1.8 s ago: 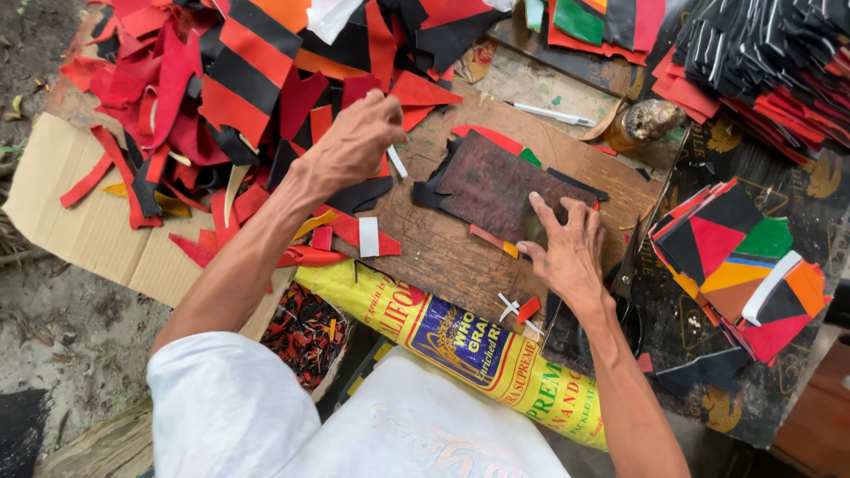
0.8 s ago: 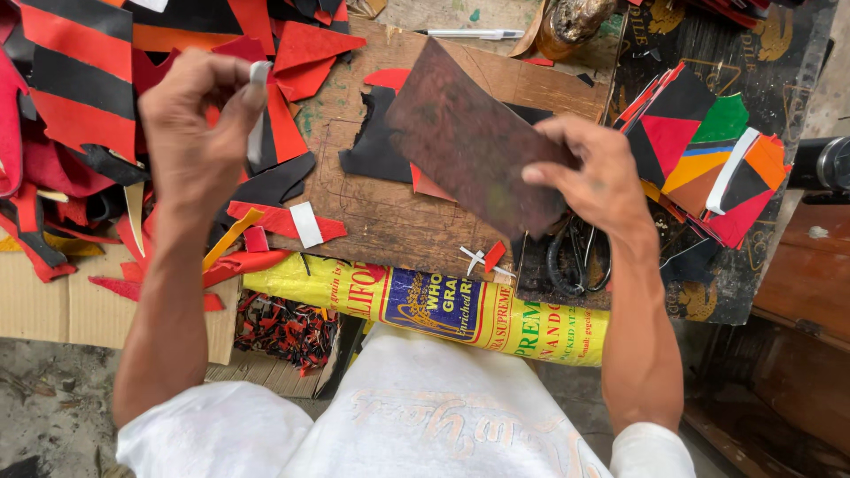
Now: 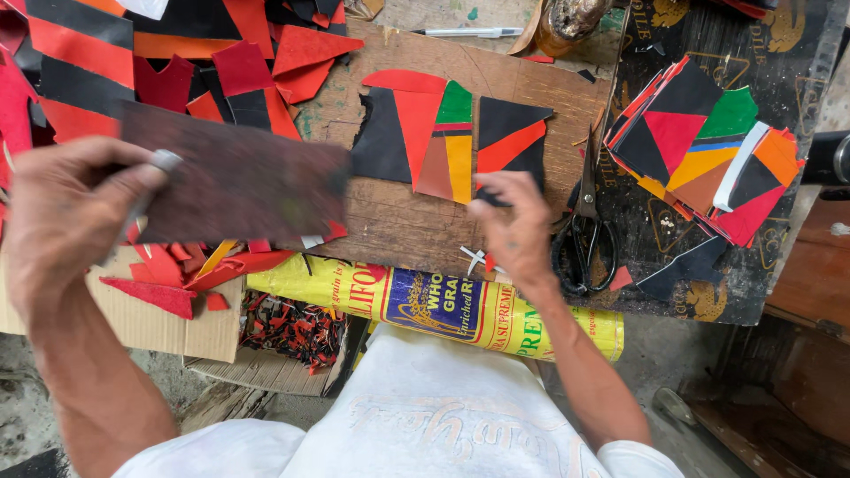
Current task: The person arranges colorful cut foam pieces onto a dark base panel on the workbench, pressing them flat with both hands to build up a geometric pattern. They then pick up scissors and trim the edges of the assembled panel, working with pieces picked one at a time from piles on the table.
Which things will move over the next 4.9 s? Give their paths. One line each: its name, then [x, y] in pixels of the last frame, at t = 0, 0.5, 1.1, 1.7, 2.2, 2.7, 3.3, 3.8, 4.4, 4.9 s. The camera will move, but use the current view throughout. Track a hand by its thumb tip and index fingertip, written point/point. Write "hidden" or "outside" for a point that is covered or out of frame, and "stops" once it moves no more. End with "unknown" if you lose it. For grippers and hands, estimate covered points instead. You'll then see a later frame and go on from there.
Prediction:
dark brown notched template panel: [232, 177] [220, 129] [220, 129] [220, 129] [220, 129] [220, 129] [220, 129] [220, 129] [220, 129] [232, 134]
thin white strip: [149, 190] [416, 156] [476, 152] [475, 153] [477, 153] [477, 152] [477, 152] [477, 149] [476, 101] [476, 101]
black piece with a red diagonal stripe: [511, 146] [511, 146] [511, 146] [511, 146] [515, 152] [512, 152] [513, 154] [513, 152] [541, 131] [541, 131]
left hand: [172, 172]/[175, 162] [398, 131]/[402, 116] [475, 131]/[471, 113] [471, 183]/[475, 138] [473, 192]/[476, 128] [476, 188]/[475, 134] [477, 203]/[475, 129] [479, 200]/[474, 132] [269, 131]/[211, 82] [190, 155]/[109, 113]
right hand: [473, 209]/[478, 179] [519, 190]/[523, 174] [478, 196]/[482, 172] [510, 183]/[531, 153] [526, 190]/[554, 144] [521, 188]/[547, 147] [524, 188]/[550, 149] [522, 186]/[547, 146] [526, 193]/[545, 158] [525, 197]/[540, 159]

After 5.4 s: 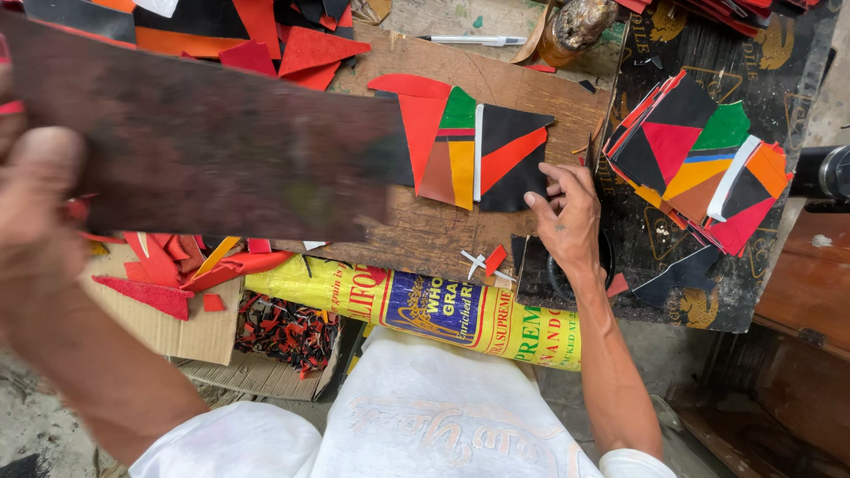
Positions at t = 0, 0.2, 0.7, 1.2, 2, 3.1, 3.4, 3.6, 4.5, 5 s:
dark brown notched template panel: [186, 143] [414, 155] [452, 148] stops
left hand: [116, 164]/[88, 120] [306, 137]/[300, 91] [386, 135]/[380, 96] [383, 134]/[377, 96] [390, 131]/[370, 123] [380, 126]/[366, 120] [380, 125]/[365, 120] [381, 127]/[365, 121] stops
right hand: [530, 198]/[540, 166] [549, 184]/[550, 162] [548, 182]/[544, 160] [530, 186]/[532, 162] [527, 188]/[527, 161] [544, 183]/[529, 150] [546, 178]/[530, 151] [542, 181]/[528, 159] [512, 188]/[528, 164] [514, 193]/[496, 153]

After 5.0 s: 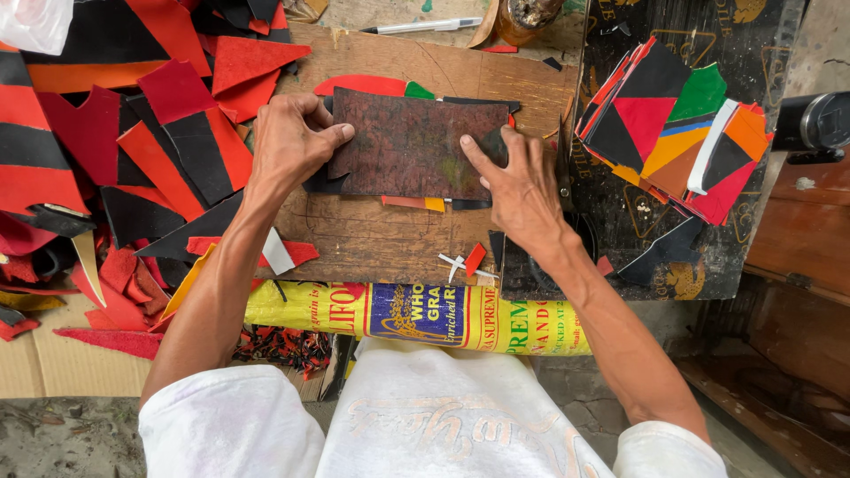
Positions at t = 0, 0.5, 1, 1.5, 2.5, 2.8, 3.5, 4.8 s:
left hand: [348, 131]/[327, 127] [347, 127]/[328, 124] [349, 129]/[330, 125] [350, 121]/[331, 118] [328, 183]/[325, 149] [326, 182]/[323, 148] [326, 183]/[322, 147] [331, 177]/[326, 146]
right hand: [490, 180]/[467, 141] [459, 204]/[458, 149] [455, 202]/[458, 149] [437, 183]/[441, 132] [430, 177]/[424, 125] [429, 174]/[425, 126] [438, 163]/[433, 124] [431, 173]/[422, 127]

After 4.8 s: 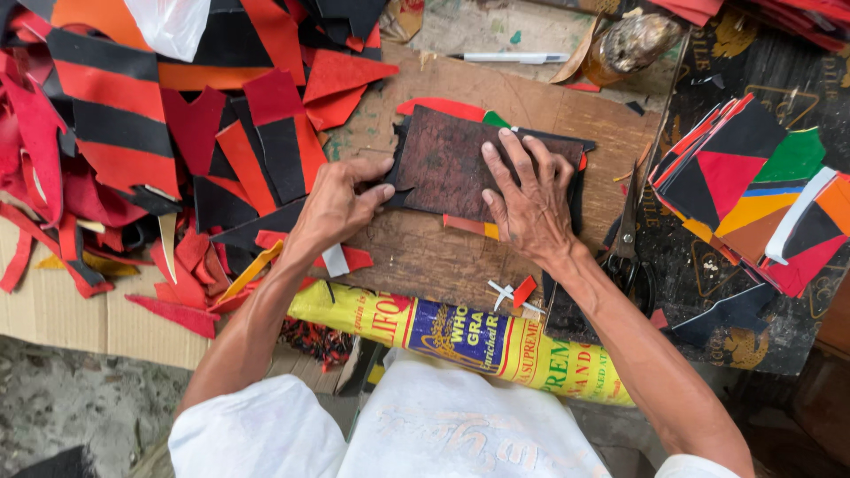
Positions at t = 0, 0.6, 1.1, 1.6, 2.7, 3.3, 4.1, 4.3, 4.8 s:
left hand: [391, 188]/[391, 157] [394, 191]/[397, 163] [396, 193]/[397, 165] [425, 197]/[446, 148] [385, 199]/[439, 147] [393, 194]/[442, 146] stops
right hand: [487, 196]/[487, 150] [469, 203]/[479, 147] [456, 206]/[468, 144] [455, 201]/[472, 142] [559, 230]/[544, 192] stops

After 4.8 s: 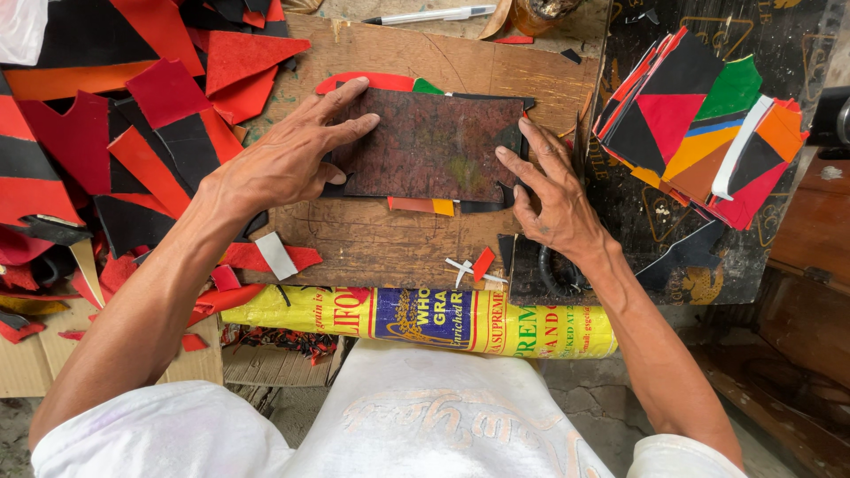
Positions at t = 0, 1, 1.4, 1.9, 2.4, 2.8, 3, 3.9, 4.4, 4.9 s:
left hand: [333, 180]/[374, 120] [398, 173]/[385, 135] [437, 182]/[443, 135] [439, 192]/[447, 140] [438, 189]/[447, 139] [440, 188]/[452, 141] [440, 189]/[455, 141] [459, 192]/[471, 133] [459, 191]/[471, 132] [403, 206]/[409, 130]
right hand: [520, 192]/[497, 154] [496, 188]/[498, 153] [467, 214]/[465, 176] [463, 221]/[466, 184] [485, 179]/[488, 151] [507, 171]/[540, 125] [504, 171]/[534, 125] [528, 176]/[538, 138] [509, 191]/[501, 162] [504, 198]/[503, 161]

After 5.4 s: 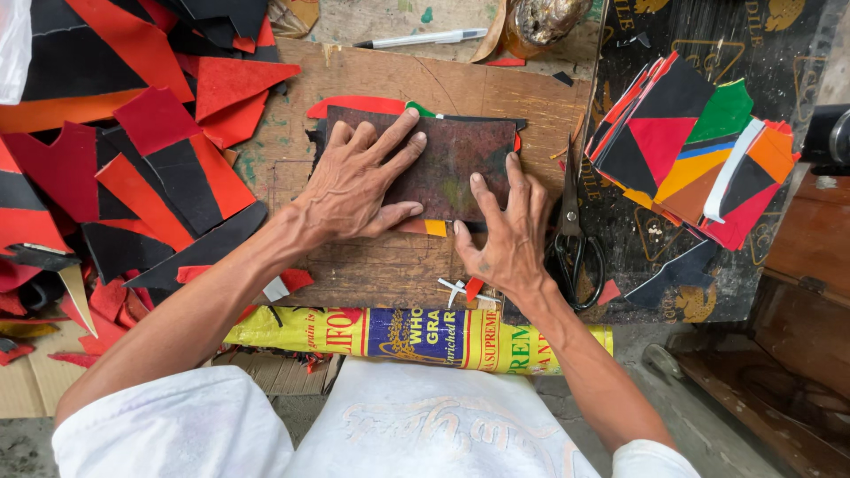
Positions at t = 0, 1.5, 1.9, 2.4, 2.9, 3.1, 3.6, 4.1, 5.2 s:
left hand: [416, 211]/[415, 136] [384, 222]/[413, 146] [386, 220]/[411, 144] [386, 218]/[412, 144] [406, 207]/[411, 139] [434, 207]/[434, 144] [461, 209]/[472, 152] [463, 210]/[474, 153] [433, 166]/[441, 99]
right hand: [460, 228]/[474, 178] [508, 212]/[487, 184] [507, 211]/[487, 185] [508, 210]/[486, 184] [513, 195]/[491, 168] [498, 204]/[484, 170] [518, 208]/[521, 191] [523, 206]/[516, 195] [439, 176]/[437, 127]

